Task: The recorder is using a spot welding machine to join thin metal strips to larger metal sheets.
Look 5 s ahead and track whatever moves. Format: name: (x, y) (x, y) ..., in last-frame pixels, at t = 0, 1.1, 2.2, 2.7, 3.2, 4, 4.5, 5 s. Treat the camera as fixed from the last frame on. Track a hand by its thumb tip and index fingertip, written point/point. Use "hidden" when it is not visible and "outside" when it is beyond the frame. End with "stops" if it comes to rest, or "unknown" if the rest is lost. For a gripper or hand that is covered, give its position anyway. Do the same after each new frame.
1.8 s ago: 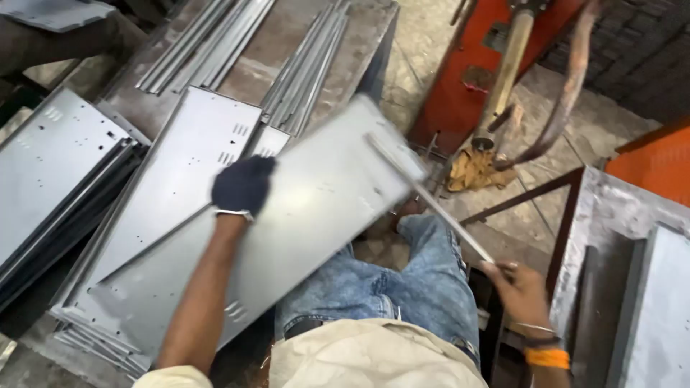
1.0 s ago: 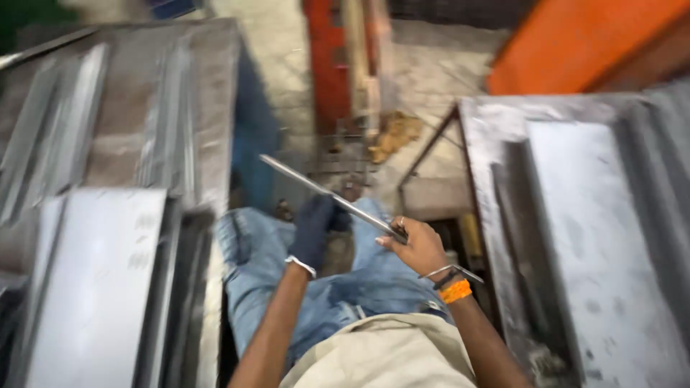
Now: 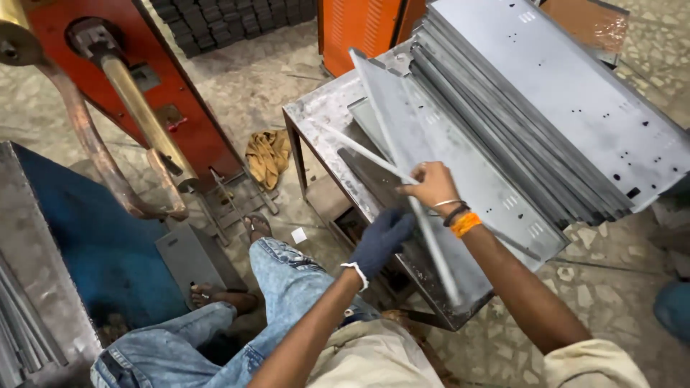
perforated grey metal sheet: (431, 172) (100, 297) (78, 296) (109, 282) (44, 315) outside outside outside
long narrow metal guide bar: (420, 189) (267, 150) (133, 170) (141, 158) (166, 148) (175, 146) stops
left hand: (410, 217)/(410, 213) (150, 335)/(144, 297) (25, 316)/outside outside outside (94, 333)/(81, 344) (84, 335)/(84, 338) (49, 325)/(65, 324)
right hand: (400, 190)/(413, 179) (262, 195)/(257, 184) (117, 180)/(102, 152) (151, 156)/(169, 144) (166, 153)/(173, 142) (182, 153)/(191, 142) stops

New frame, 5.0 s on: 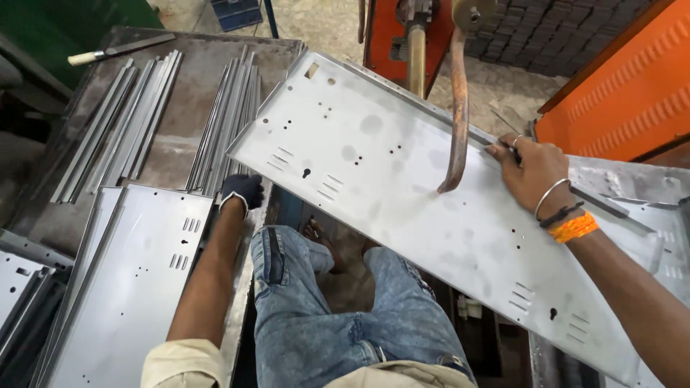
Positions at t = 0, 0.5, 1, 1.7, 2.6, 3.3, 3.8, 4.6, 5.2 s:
perforated grey metal sheet: (437, 210) (436, 208) (438, 208) (439, 206) (452, 211) (452, 206) (451, 209) (451, 208) (442, 211)
long narrow metal guide bar: (485, 138) (483, 137) (487, 136) (476, 133) (475, 138) (477, 131) (475, 132) (471, 136) (466, 137)
thin metal channel strip: hidden hidden hidden (237, 139) (165, 109) (235, 172) (242, 179) (320, 143) (419, 143)
left hand: (259, 177)/(263, 183) (238, 175)/(234, 173) (246, 191)/(241, 193) (244, 171)/(237, 170) (125, 221)/(133, 208) (49, 189)/(66, 193) (205, 146)/(214, 146) (363, 155)/(376, 149) (458, 150)/(453, 131)
right hand: (493, 147)/(498, 146) (491, 146)/(497, 147) (492, 147)/(498, 145) (487, 143)/(494, 138) (482, 146)/(489, 140) (481, 140)/(486, 135) (481, 141)/(487, 135) (481, 144)/(488, 138) (478, 148)/(483, 142)

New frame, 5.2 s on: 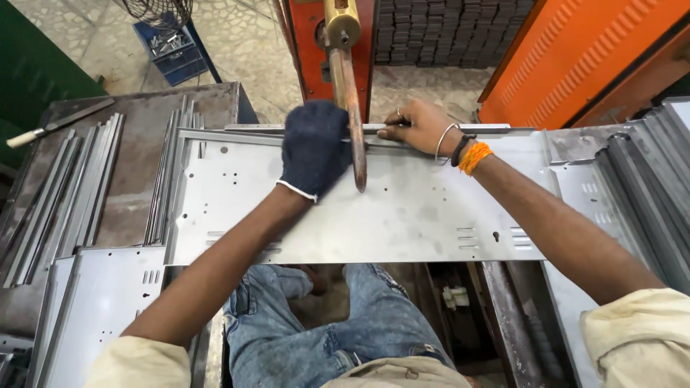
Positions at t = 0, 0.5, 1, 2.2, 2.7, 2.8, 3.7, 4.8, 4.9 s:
perforated grey metal sheet: (361, 196) (360, 195) (365, 198) (363, 194) (364, 193) (365, 194) (361, 193) (373, 244) (373, 245)
long narrow metal guide bar: (369, 127) (361, 126) (366, 132) (356, 130) (351, 130) (351, 130) (355, 128) (373, 169) (374, 170)
thin metal channel strip: (318, 140) (313, 137) (345, 139) (339, 140) (334, 140) (335, 140) (338, 135) (363, 176) (364, 178)
left hand: (353, 139)/(343, 123) (350, 136)/(316, 134) (234, 144)/(229, 137) (205, 154)/(216, 128) (205, 139)/(213, 123) (206, 141)/(214, 125) (217, 148)/(216, 146) (226, 202)/(229, 187) (223, 202)/(228, 187)
right hand: (380, 134)/(386, 128) (381, 135)/(382, 121) (392, 137)/(381, 123) (384, 130)/(369, 120) (376, 130)/(373, 125) (376, 131)/(373, 125) (372, 128)/(380, 127) (391, 168)/(406, 170) (391, 167)/(404, 170)

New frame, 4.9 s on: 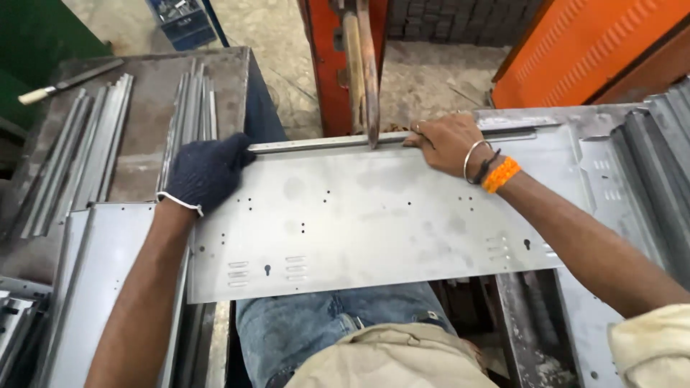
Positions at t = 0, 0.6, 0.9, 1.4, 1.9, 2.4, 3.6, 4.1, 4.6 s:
perforated grey metal sheet: (388, 213) (435, 216) (454, 219) (476, 221) (517, 223) (430, 214) (306, 230) (308, 246) (248, 237)
long narrow metal guide bar: (394, 138) (436, 139) (457, 143) (481, 143) (518, 148) (434, 141) (305, 154) (293, 166) (249, 158)
thin metal channel strip: (383, 145) (427, 146) (448, 149) (470, 149) (508, 155) (426, 148) (304, 160) (293, 172) (249, 164)
left hand: (241, 163)/(246, 148) (290, 157)/(292, 149) (315, 154)/(305, 153) (344, 146)/(338, 132) (349, 143)/(352, 131) (306, 152)/(297, 142) (350, 157)/(322, 161) (342, 168)/(316, 173) (298, 163)/(265, 169)
right hand: (411, 136)/(424, 139) (451, 141)/(465, 142) (468, 145)/(482, 138) (482, 145)/(501, 138) (521, 152)/(538, 145) (445, 150)/(466, 135) (409, 151)/(416, 143) (409, 154)/(407, 146) (413, 148)/(403, 131)

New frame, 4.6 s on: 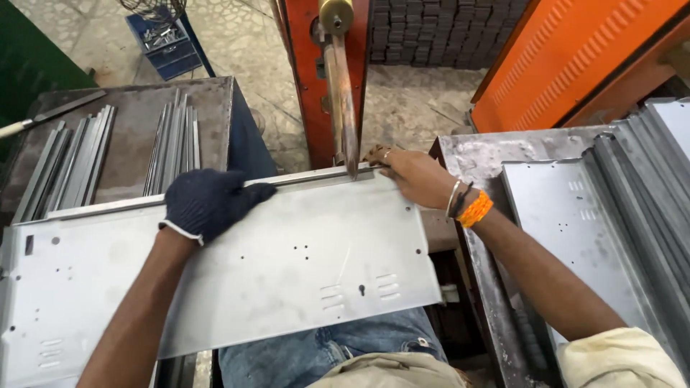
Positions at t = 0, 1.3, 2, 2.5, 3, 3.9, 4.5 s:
perforated grey metal sheet: (221, 269) (290, 309) (308, 313) (316, 317) (318, 314) (297, 323) (292, 322)
long narrow metal guide bar: (221, 189) (288, 239) (300, 254) (310, 259) (316, 258) (411, 253) (522, 256)
thin metal channel strip: (221, 195) (287, 244) (299, 260) (309, 264) (315, 263) (304, 261) (300, 257)
left hand: (271, 192)/(238, 198) (326, 246)/(299, 245) (327, 268)/(309, 254) (330, 270)/(312, 258) (336, 272)/(324, 255) (332, 269)/(317, 256) (325, 259)/(316, 257)
right hand: (386, 172)/(375, 155) (405, 255)/(404, 224) (341, 272)/(356, 243) (354, 271)/(355, 260) (363, 268)/(367, 257) (419, 263)/(428, 247) (511, 264)/(533, 255)

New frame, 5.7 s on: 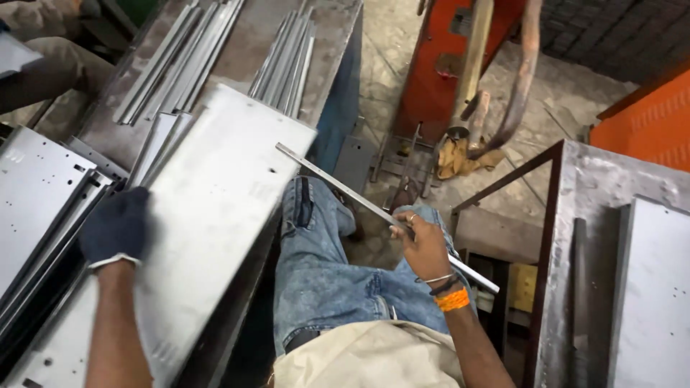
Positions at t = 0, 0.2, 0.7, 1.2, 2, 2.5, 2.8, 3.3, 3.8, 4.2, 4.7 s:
perforated grey metal sheet: (178, 253) (163, 255) (228, 178) stops
perforated grey metal sheet: (658, 302) (658, 302) (658, 302) (658, 302) (642, 275) (529, 179) (505, 168) (520, 160) (492, 153) (474, 150) (474, 158)
long narrow metal guide bar: (388, 218) (392, 224) (505, 259) (633, 325) outside (613, 158) (638, 175) (532, 113) (529, 87) (557, 102) (558, 107)
left hand: (140, 192)/(134, 201) (125, 184)/(130, 194) (494, 249)/(494, 242) (590, 298)/(588, 297) (569, 246)/(589, 230) (446, 186)/(452, 156) (416, 129)/(420, 103) (397, 123)/(412, 45) (381, 62)/(381, 58) (293, 101)/(294, 94) (293, 142)/(287, 143)
right hand: (395, 229)/(396, 217) (395, 233)/(395, 223) (496, 258)/(517, 265) (616, 317)/(634, 317) outside (568, 190)/(572, 177) (629, 198)/(638, 194) (536, 120)/(558, 112) (539, 85)/(549, 96) (566, 110)/(568, 109) (565, 120)/(572, 114)

